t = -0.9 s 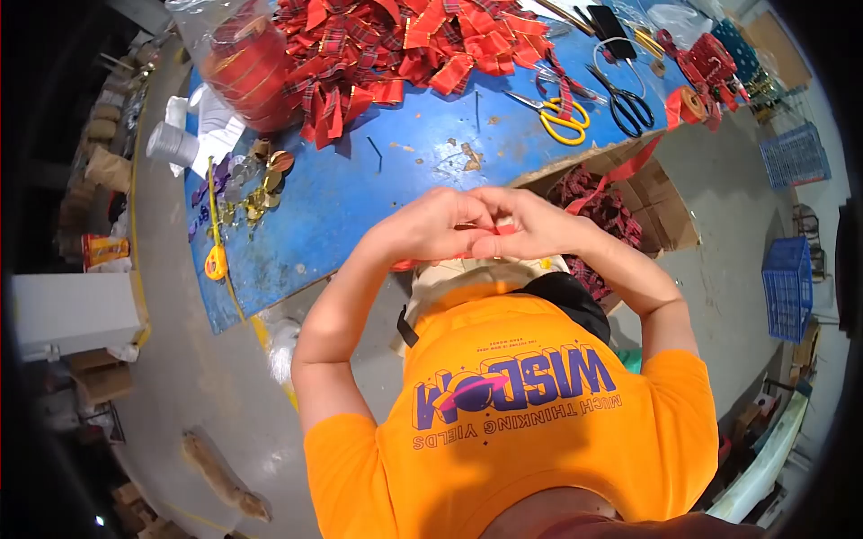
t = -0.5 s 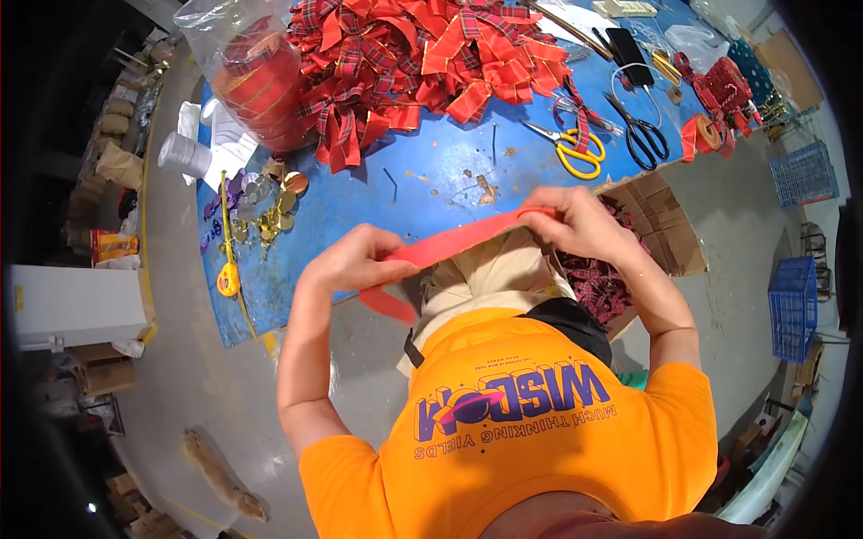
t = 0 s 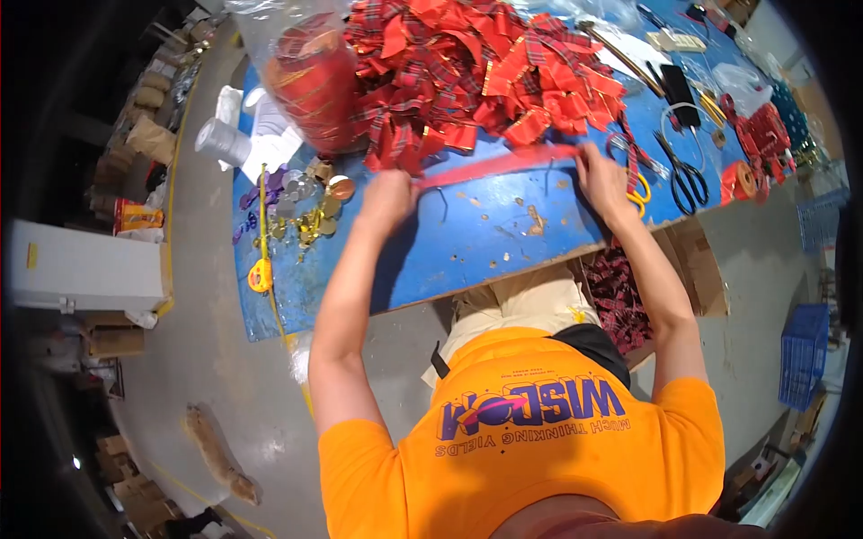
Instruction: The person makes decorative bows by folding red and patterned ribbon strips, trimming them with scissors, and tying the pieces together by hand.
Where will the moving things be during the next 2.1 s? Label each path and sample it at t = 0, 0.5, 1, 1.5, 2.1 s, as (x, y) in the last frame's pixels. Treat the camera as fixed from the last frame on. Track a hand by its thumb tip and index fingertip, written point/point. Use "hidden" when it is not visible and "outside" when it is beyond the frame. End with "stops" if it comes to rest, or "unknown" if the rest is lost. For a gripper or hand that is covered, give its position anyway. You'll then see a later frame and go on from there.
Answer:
long red ribbon strip: (496, 166) (515, 181) (512, 179) (510, 181) (516, 176)
left hand: (418, 188)/(406, 192) (504, 219)/(492, 246) (545, 170)/(558, 180) (537, 172)/(553, 187) (509, 203)/(514, 186)
right hand: (574, 155)/(583, 153) (510, 305)/(517, 301) (519, 291)/(518, 287) (555, 198)/(560, 172) (557, 196)/(570, 176)

